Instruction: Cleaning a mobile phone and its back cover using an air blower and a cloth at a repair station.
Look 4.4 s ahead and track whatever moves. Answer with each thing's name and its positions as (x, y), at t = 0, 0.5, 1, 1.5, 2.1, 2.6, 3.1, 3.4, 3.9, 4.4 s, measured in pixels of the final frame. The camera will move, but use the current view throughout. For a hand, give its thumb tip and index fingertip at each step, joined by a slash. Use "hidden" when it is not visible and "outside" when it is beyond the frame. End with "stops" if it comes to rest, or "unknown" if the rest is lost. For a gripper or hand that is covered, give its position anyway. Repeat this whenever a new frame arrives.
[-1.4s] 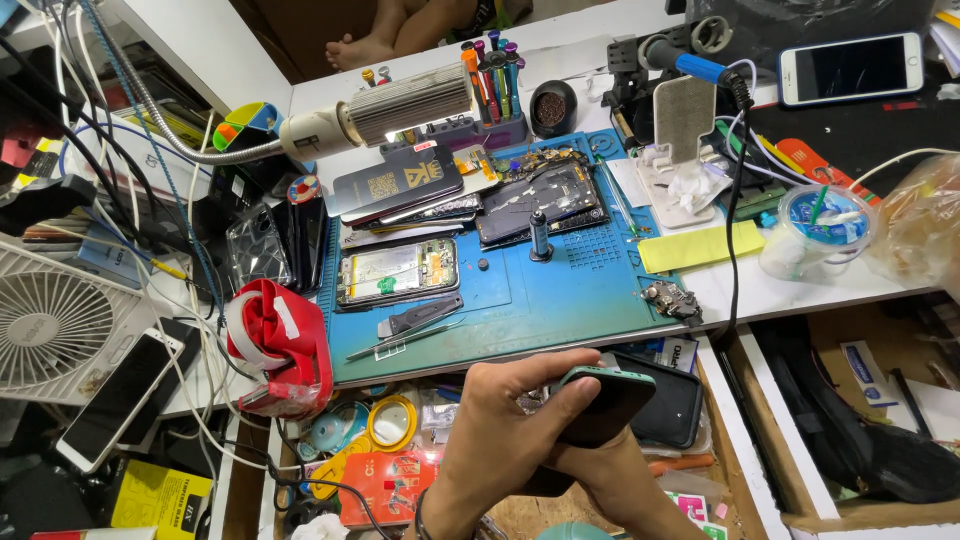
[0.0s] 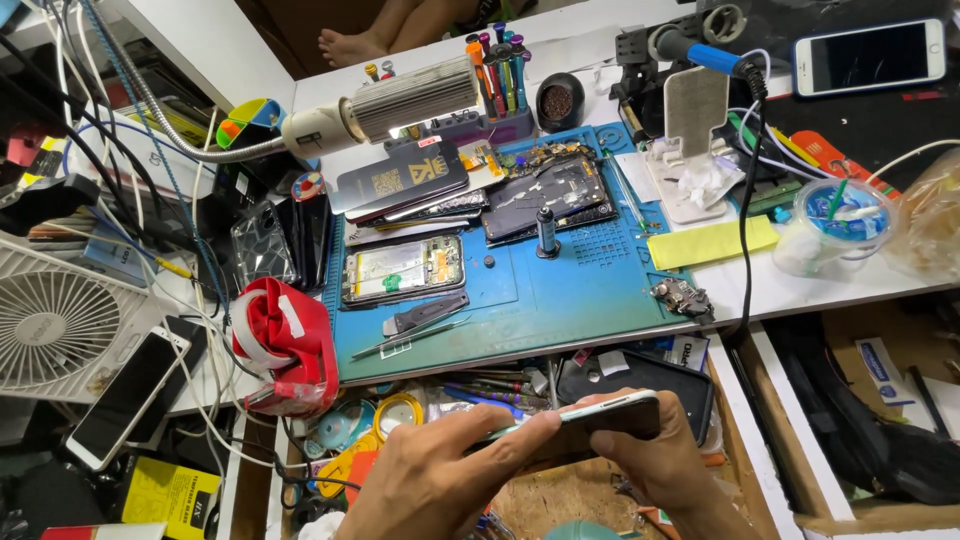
left hand: (501, 453)/(552, 415) (511, 455)/(549, 416) (504, 471)/(558, 407) (508, 459)/(541, 413) (505, 453)/(541, 416) (508, 455)/(539, 416) (509, 459)/(550, 412) (511, 461)/(553, 413) (512, 463)/(547, 408) (517, 463)/(502, 360)
right hand: (595, 435)/(581, 407) (586, 438)/(574, 412) (582, 441)/(572, 410) (581, 437)/(569, 412) (582, 434)/(564, 412) (581, 432)/(564, 411) (581, 433)/(566, 410) (577, 433)/(565, 415) (578, 431)/(566, 416) (604, 411)/(573, 381)

